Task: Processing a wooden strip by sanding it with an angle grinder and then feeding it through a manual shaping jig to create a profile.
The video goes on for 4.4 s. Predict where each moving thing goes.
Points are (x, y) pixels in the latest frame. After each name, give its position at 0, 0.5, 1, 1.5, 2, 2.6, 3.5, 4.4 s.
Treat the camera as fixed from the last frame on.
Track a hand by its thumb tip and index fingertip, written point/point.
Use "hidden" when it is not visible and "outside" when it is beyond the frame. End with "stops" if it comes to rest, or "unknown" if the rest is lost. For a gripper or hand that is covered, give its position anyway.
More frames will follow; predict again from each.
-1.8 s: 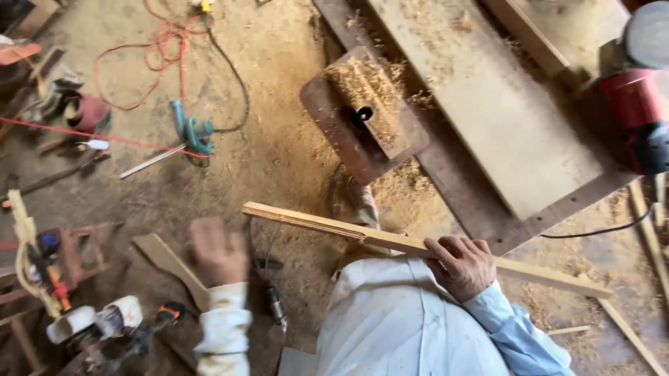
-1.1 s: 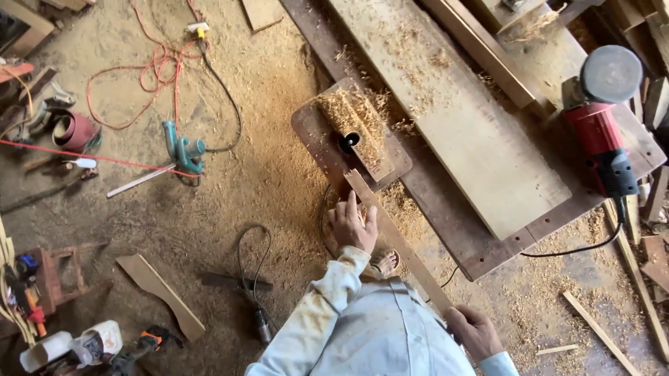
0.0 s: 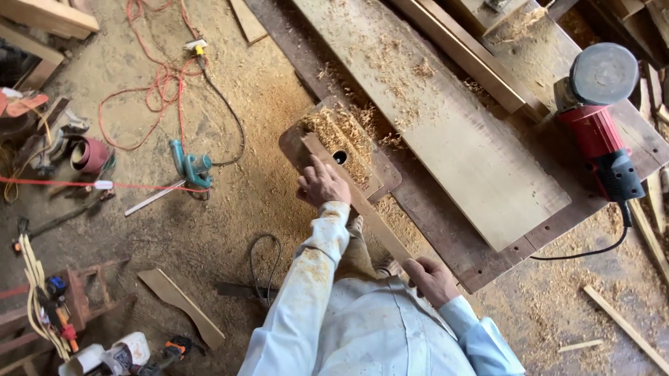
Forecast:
long wooden strip with a tapered end: (393, 244) (364, 208) (341, 181) (341, 180) (339, 175) (329, 157) (314, 141) (306, 135)
left hand: (327, 164)/(312, 156) (303, 136)/(289, 126) (285, 110)/(273, 102) (322, 160)/(311, 151) (319, 153)/(309, 144) (317, 142)/(308, 133) (303, 126)/(293, 117) (329, 168)/(319, 161)
right hand: (405, 261)/(406, 277) (378, 226)/(378, 238) (356, 197)/(362, 204) (363, 207)/(370, 218) (383, 235)/(389, 252) (380, 228)/(389, 244) (366, 210)/(375, 225) (357, 201)/(364, 209)

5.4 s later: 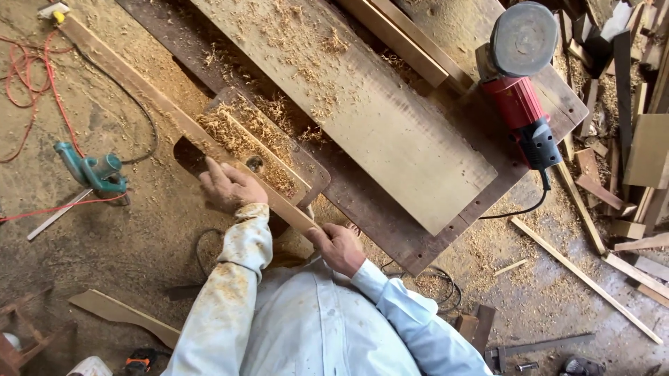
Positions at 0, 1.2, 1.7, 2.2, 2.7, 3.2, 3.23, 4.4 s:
long wooden strip with a tapered end: (199, 136) (168, 112) (178, 122) (169, 113) (147, 92) (131, 89) (129, 89) (121, 67)
left hand: (223, 165)/(209, 157) (207, 153)/(196, 145) (233, 173)/(219, 167) (219, 162)/(204, 155) (198, 142)/(183, 134) (205, 149)/(193, 142) (209, 153)/(198, 146) (201, 127)/(180, 131)
right hand: (309, 230)/(316, 244) (281, 209)/(295, 213) (291, 221)/(303, 231) (303, 227)/(310, 256) (291, 209)/(287, 230) (283, 201)/(280, 223) (284, 202)/(280, 223) (303, 242)/(305, 251)

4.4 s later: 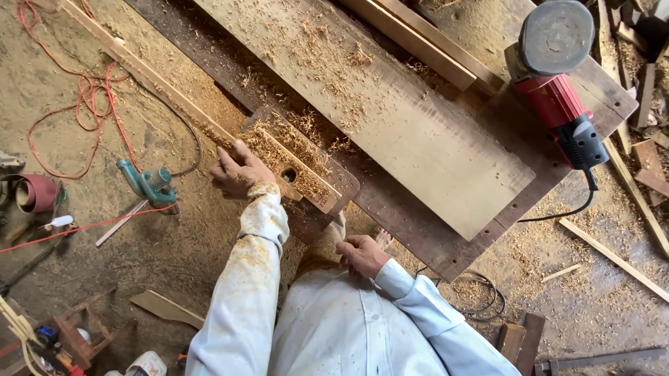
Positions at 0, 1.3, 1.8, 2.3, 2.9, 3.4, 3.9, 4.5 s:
long wooden strip with a tapered end: (172, 96) (82, 139) (191, 285) (364, 353) (448, 278) (446, 323) (396, 299) (391, 283)
left hand: (239, 143)/(221, 148) (162, 180)/(132, 178) (230, 366)/(240, 375) outside/(284, 371) (305, 258)/(291, 237) (336, 284)/(347, 285) (316, 235)/(308, 238) (323, 227)/(312, 226)
right hand: (335, 247)/(336, 256) (393, 270)/(389, 276) (372, 329)/(371, 324) (397, 340)/(394, 325) (499, 341)/(509, 338) (467, 336)/(479, 323) (409, 312)/(410, 303) (415, 299)/(415, 305)

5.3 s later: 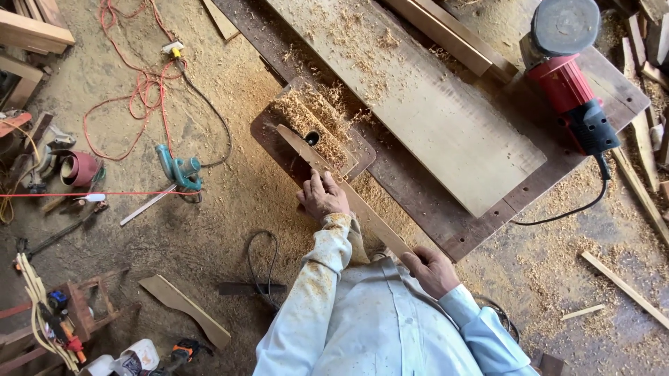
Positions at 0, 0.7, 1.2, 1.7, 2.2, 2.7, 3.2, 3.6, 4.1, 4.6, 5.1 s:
long wooden strip with a tapered end: (385, 234) (379, 226) (368, 212) (350, 192) (328, 173) (312, 156) (316, 162) (321, 161) (310, 145) (293, 129) (284, 123)
left hand: (325, 171)/(314, 168) (318, 164)/(307, 160) (307, 151)/(297, 145) (293, 135)/(284, 131) (274, 121)/(266, 118) (259, 106)/(253, 104) (306, 155)/(297, 149) (306, 148)/(294, 142) (293, 134)/(284, 129) (281, 127)/(272, 123) (274, 116)/(264, 111)
right hand: (403, 254)/(405, 263) (395, 246)/(398, 254) (385, 233)/(389, 241) (370, 217)/(374, 226) (350, 198)/(359, 197) (337, 179)/(349, 179) (340, 184)/(352, 183) (362, 208)/(369, 227) (354, 196)/(359, 207) (343, 180)/(353, 185) (333, 173)/(344, 185)

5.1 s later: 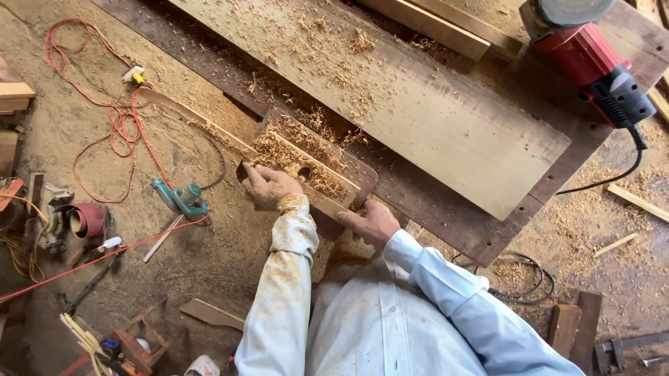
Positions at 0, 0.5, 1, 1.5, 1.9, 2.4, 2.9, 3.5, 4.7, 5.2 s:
long wooden strip with a tapered end: (270, 172) (266, 171) (256, 160) (240, 152) (247, 159) (256, 165) (249, 154) (234, 146) (230, 143) (220, 141)
left hand: (257, 166)/(246, 161) (255, 165)/(243, 162) (242, 155)/(234, 153) (228, 148)/(220, 147) (297, 191)/(286, 187) (302, 194)/(285, 190) (287, 185)/(275, 180) (274, 176)/(262, 172) (281, 183)/(272, 181) (256, 173)/(239, 171)
right hand: (336, 215)/(350, 219) (360, 233)/(369, 237) (344, 220)/(356, 218) (331, 210)/(343, 213) (335, 215)/(343, 218) (362, 233)/(374, 242) (352, 222)/(361, 236) (347, 219)/(361, 235) (358, 228)/(360, 240) (333, 216)/(348, 217)

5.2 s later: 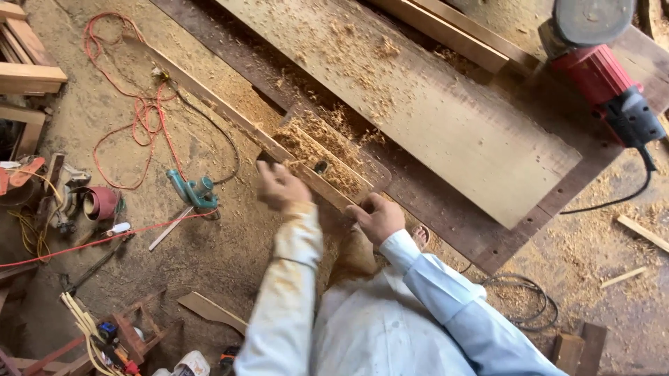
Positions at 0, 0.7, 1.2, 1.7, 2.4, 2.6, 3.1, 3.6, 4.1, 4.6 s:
long wooden strip with a tapered end: (247, 127) (201, 214) (167, 282) (169, 328) (224, 249) (232, 230) (253, 163) (250, 185) (266, 154) (258, 135)
left hand: (277, 161)/(261, 158) (169, 183)/(185, 171) (147, 280)/(164, 248) (153, 328)/(168, 298) (183, 229)/(199, 217) (195, 211)/(206, 200) (224, 144)/(230, 139) (215, 154)/(225, 161) (239, 125)/(241, 135) (227, 101)/(230, 111)
right hand: (346, 208)/(360, 211) (342, 261)/(341, 258) (355, 336)/(353, 314) (372, 351)/(369, 328) (376, 300)/(379, 279) (361, 286)/(370, 265) (367, 232)/(382, 223) (376, 252)/(370, 259) (383, 233)/(374, 237) (369, 221)/(359, 227)

